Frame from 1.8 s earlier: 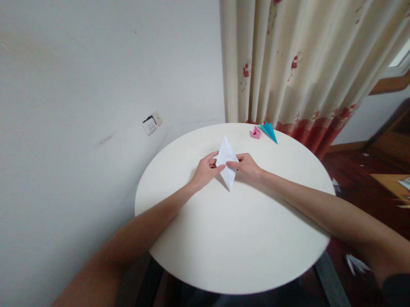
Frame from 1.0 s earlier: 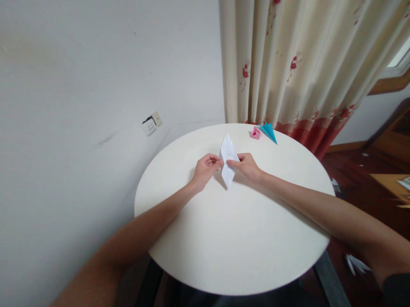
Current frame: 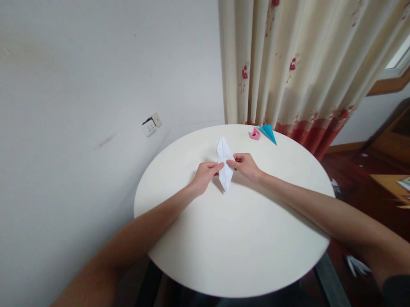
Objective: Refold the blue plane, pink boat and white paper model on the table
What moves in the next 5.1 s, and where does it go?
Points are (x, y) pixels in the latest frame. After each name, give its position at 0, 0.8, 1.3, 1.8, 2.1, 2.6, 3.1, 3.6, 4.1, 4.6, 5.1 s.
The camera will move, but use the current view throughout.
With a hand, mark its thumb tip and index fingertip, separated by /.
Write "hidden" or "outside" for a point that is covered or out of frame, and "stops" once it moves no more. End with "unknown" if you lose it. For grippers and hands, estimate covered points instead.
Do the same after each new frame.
white folded paper model: (225, 163) (219, 161) (221, 162) (221, 161) (219, 159) (221, 162) (223, 166) (225, 173) (229, 172) (225, 168) (222, 162)
left hand: (225, 163)/(226, 169) (221, 159)/(221, 165) (223, 162)/(223, 168) (225, 162)/(224, 166) (222, 159)/(222, 163) (226, 164)/(224, 170) (228, 166)/(227, 169) (230, 173)/(231, 175) (233, 173)/(230, 178) (229, 167)/(228, 172) (224, 162)/(221, 159)
right hand: (226, 162)/(231, 165) (230, 156)/(231, 161) (225, 161)/(229, 157) (227, 160)/(229, 159) (229, 158)/(227, 161) (226, 163)/(226, 166) (224, 163)/(227, 168) (231, 153)/(233, 161) (224, 167)/(225, 168) (233, 151)/(231, 157) (226, 161)/(231, 158)

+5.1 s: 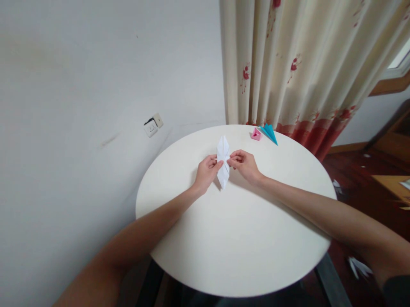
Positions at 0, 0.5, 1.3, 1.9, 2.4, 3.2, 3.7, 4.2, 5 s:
right hand: (227, 161)/(231, 158) (227, 160)/(231, 158) (227, 161)/(231, 157) (226, 162)/(229, 158) (226, 163)/(229, 155) (226, 164)/(229, 167) (227, 164)/(228, 168) (227, 162)/(224, 163) (225, 161)/(228, 164)

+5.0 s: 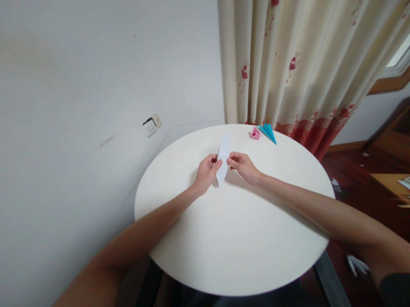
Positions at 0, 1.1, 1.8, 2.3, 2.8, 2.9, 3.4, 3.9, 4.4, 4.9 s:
white folded paper model: (223, 159) (223, 164) (220, 166) (224, 161) (223, 165) (223, 165) (223, 170) (223, 182) (223, 180) (224, 176)
left hand: (223, 161)/(223, 160) (225, 162)/(225, 166) (221, 160)/(216, 155) (225, 160)/(218, 173) (226, 162)/(222, 172) (226, 162)/(222, 171) (224, 161)/(222, 173) (215, 154)/(219, 159) (214, 155)/(216, 161) (212, 153)/(216, 153)
right hand: (224, 160)/(227, 163) (225, 161)/(229, 156) (225, 164)/(221, 163) (225, 159)/(229, 165) (225, 161)/(230, 170) (224, 161)/(230, 170) (222, 165)/(229, 170) (220, 180)/(227, 182) (220, 177)/(226, 179) (222, 173)/(224, 175)

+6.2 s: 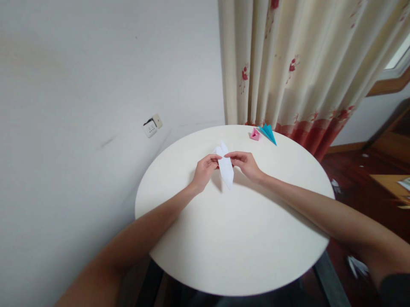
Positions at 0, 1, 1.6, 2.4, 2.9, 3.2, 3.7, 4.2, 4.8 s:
white folded paper model: (225, 165) (224, 165) (225, 165) (225, 166) (223, 172) (223, 172) (221, 169) (224, 153) (222, 154)
right hand: (230, 161)/(226, 158) (227, 162)/(231, 161) (228, 159)/(227, 158) (226, 161)/(226, 162) (224, 163)/(228, 169) (226, 163)/(225, 157) (226, 166)/(223, 164) (227, 161)/(228, 165) (228, 160)/(229, 156)

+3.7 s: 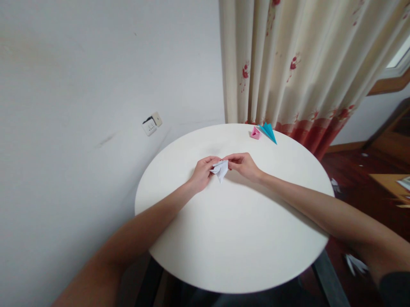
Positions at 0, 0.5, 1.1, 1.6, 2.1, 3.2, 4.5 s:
white folded paper model: (220, 168) (223, 151) (222, 152) (223, 156) (223, 157) (221, 156) (223, 159)
left hand: (221, 162)/(221, 162) (224, 163)/(217, 152) (223, 160)/(217, 157) (220, 161)/(224, 159) (220, 158)/(213, 155) (224, 162)/(224, 165) (222, 159)/(222, 167)
right hand: (226, 165)/(223, 163) (227, 160)/(228, 164) (228, 159)/(229, 155) (230, 158)/(227, 159) (226, 161)/(232, 154) (225, 161)/(225, 160) (227, 159)/(230, 165)

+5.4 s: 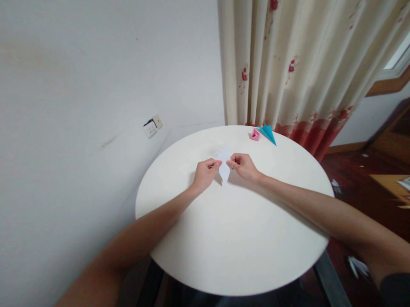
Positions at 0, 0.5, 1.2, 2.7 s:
white folded paper model: (224, 163) (224, 162) (229, 168) (241, 136)
left hand: (223, 162)/(223, 168) (222, 163)/(223, 166) (221, 164)/(223, 163) (217, 165)/(220, 160)
right hand: (225, 161)/(231, 166) (227, 160)/(228, 161) (232, 162)/(232, 162) (246, 129)/(243, 129)

